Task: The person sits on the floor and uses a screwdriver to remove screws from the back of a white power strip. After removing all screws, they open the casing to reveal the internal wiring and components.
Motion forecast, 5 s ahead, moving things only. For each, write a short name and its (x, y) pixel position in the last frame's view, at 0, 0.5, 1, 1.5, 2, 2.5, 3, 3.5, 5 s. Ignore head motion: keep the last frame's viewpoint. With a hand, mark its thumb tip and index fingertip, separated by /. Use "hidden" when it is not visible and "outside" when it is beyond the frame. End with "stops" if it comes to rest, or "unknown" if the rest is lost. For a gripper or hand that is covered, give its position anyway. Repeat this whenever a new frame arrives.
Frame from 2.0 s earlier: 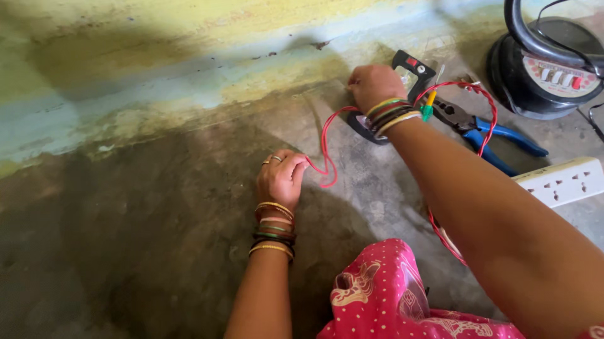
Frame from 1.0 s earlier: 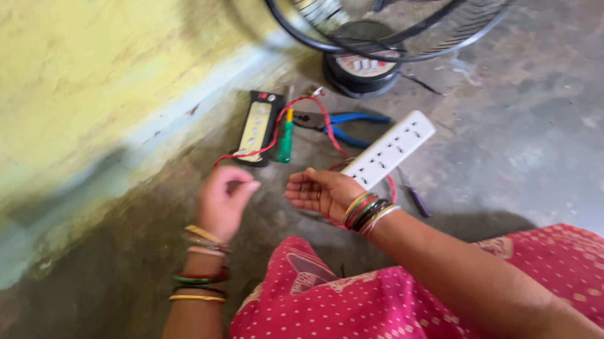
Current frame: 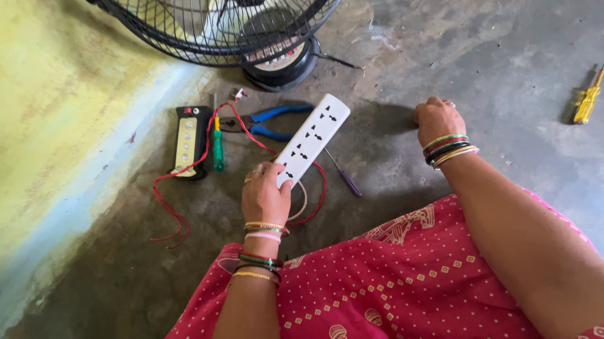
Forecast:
white power strip: (310, 143) (308, 144) (293, 166) (294, 156) (286, 153) (295, 151) (298, 152) (297, 152) (296, 146)
purple-handled screwdriver: (344, 175) (331, 168) (369, 161) (339, 167) (324, 165) (321, 169) (320, 175) (321, 171) (327, 161)
left hand: (290, 182)/(281, 168) (286, 192)/(259, 156) (256, 186)/(273, 189) (245, 172)/(221, 168) (268, 204)/(242, 176) (260, 191)/(247, 165) (261, 191)/(248, 165) (258, 190)/(248, 165) (284, 197)/(266, 175)
right hand: (426, 118)/(417, 119) (331, 186)/(341, 165) (367, 144)/(361, 143) (349, 170)/(342, 159) (336, 169)/(337, 157) (336, 173)/(336, 165) (332, 177)/(332, 171) (329, 173)/(340, 168) (335, 166)/(340, 156)

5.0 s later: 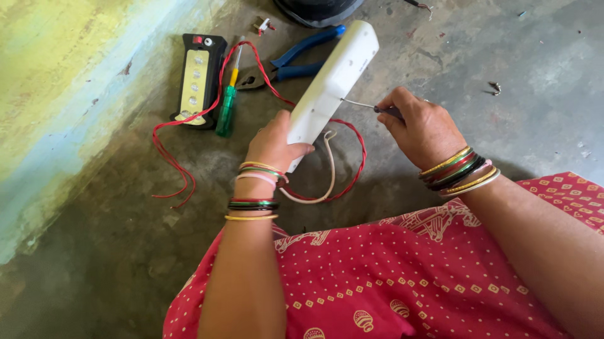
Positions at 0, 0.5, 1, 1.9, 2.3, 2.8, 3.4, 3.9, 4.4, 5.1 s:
white power strip: (327, 92) (324, 96) (322, 96) (328, 97) (328, 98) (326, 90) (324, 85) (318, 213) (300, 189) (308, 77)
purple-handled screwdriver: (377, 109) (377, 108) (368, 111) (373, 113) (365, 112) (392, 103) (434, 151) outside outside (403, 139)
left hand: (310, 149)/(292, 122) (307, 155)/(295, 121) (307, 156)/(298, 121) (308, 157)/(299, 121) (308, 157)/(300, 121) (295, 145)/(282, 112) (255, 158)/(240, 114) (226, 269)/(191, 249) (222, 255)/(179, 230) (259, 158)/(231, 110)
right hand: (381, 117)/(388, 106) (377, 113)/(386, 106) (380, 130)/(374, 123) (372, 116)/(380, 114) (383, 125)/(372, 116) (386, 113)/(394, 100) (443, 170)/(450, 149) outside outside (408, 156)/(424, 143)

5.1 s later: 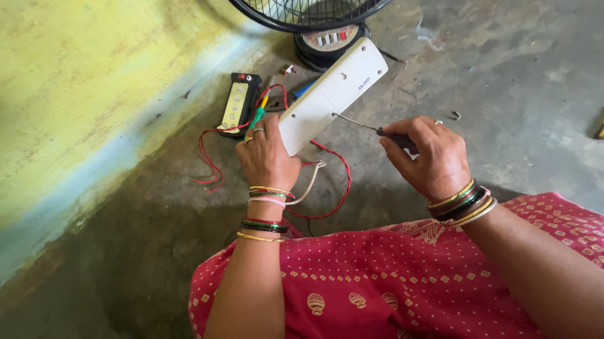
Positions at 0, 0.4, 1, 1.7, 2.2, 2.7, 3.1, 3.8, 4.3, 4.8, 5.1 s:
white power strip: (326, 102) (325, 106) (324, 118) (318, 147) stops
purple-handled screwdriver: (380, 131) (377, 136) (360, 143) (356, 158) (355, 159) (352, 159) (351, 160) (356, 160) (354, 161) (344, 162) (349, 162)
left hand: (287, 154)/(275, 118) (289, 155)/(277, 118) (280, 157)/(277, 128) (279, 170)/(281, 150) (279, 173)/(281, 149) (280, 172)/(282, 147) (280, 175)/(282, 150) (281, 171)/(282, 148) stops
right hand: (384, 142)/(392, 133) (382, 143)/(389, 136) (367, 155)/(365, 150) (358, 162)/(362, 156) (357, 159)/(369, 158) (353, 160)/(365, 159) (353, 161)/(357, 154) (362, 160)/(367, 156) (359, 160)/(370, 160) (361, 169)/(352, 158) (354, 165)/(363, 163)

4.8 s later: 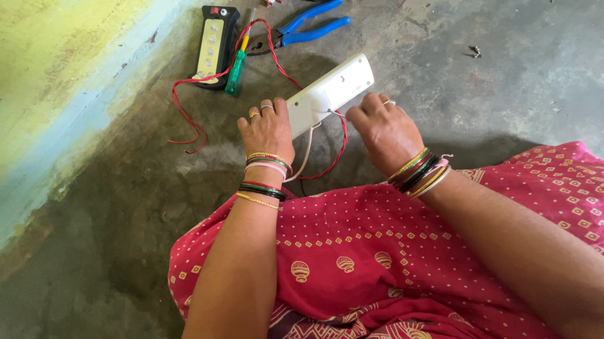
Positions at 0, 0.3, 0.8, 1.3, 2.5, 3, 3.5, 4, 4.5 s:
white power strip: (318, 102) (318, 99) (319, 99) (319, 96) (310, 66) (314, 93) (312, 96) (305, 111) (309, 114)
purple-handled screwdriver: (346, 117) (352, 117) (352, 117) hidden hidden (385, 135) (373, 128) (410, 85) (400, 102)
left hand: (278, 130)/(275, 104) (278, 130)/(277, 105) (279, 131)/(276, 103) (278, 125)/(277, 98) (295, 114)/(276, 92) (300, 128)/(284, 107) (298, 139)/(279, 107) (280, 133)/(277, 112) (284, 122)/(280, 109)
right hand: (364, 126)/(354, 114) (357, 122)/(367, 119) (355, 128)/(362, 119) (366, 120)/(358, 118) (366, 111)/(349, 93) (421, 85)/(418, 59) (376, 140)/(382, 119) (403, 96)/(408, 79) (409, 109)/(403, 100)

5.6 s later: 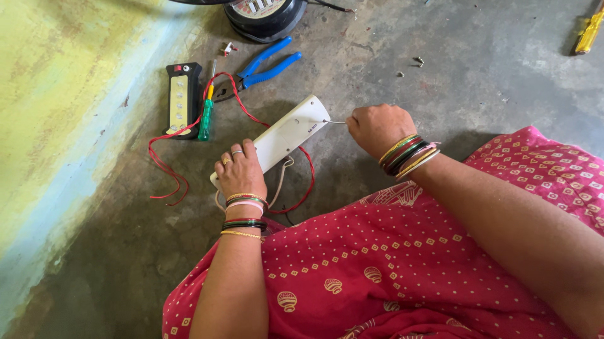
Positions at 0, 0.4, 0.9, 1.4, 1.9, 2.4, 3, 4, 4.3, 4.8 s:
purple-handled screwdriver: (345, 122) (344, 123) (342, 124) (342, 122) (327, 120) (331, 120) (325, 120) (335, 118) (337, 118) (331, 116)
right hand: (351, 118)/(362, 127) (357, 124)/(365, 134) (345, 120)/(358, 124) (343, 130)/(352, 122) (348, 129)/(339, 123) (331, 125)/(342, 120) (343, 126)/(329, 112) (351, 124)/(346, 119) (343, 126)/(349, 122) (348, 118)/(335, 117)

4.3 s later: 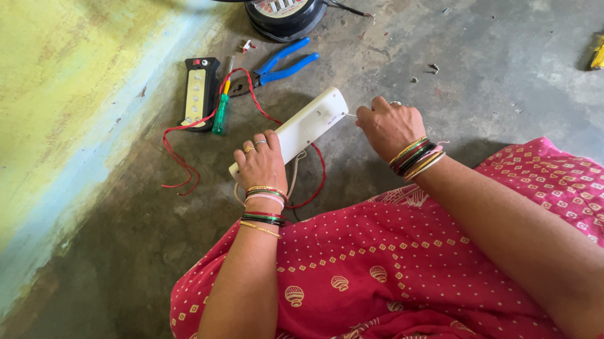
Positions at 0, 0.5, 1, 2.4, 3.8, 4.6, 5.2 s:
white power strip: (293, 134) (291, 132) (292, 133) (314, 121) (298, 126) (295, 125) (297, 119)
purple-handled screwdriver: (356, 116) (351, 113) (358, 117) (389, 105) (398, 104) (371, 86) (421, 44)
left hand: (271, 153)/(265, 133) (271, 153)/(264, 133) (271, 153)/(264, 134) (287, 144)/(286, 132) (283, 167)/(269, 135) (275, 155)/(270, 124) (286, 159)/(269, 131)
right hand: (362, 124)/(369, 120) (369, 115)/(356, 114) (361, 118)/(373, 116) (392, 112)/(386, 102) (398, 118)/(407, 107) (382, 85)/(376, 72) (424, 52)/(428, 49)

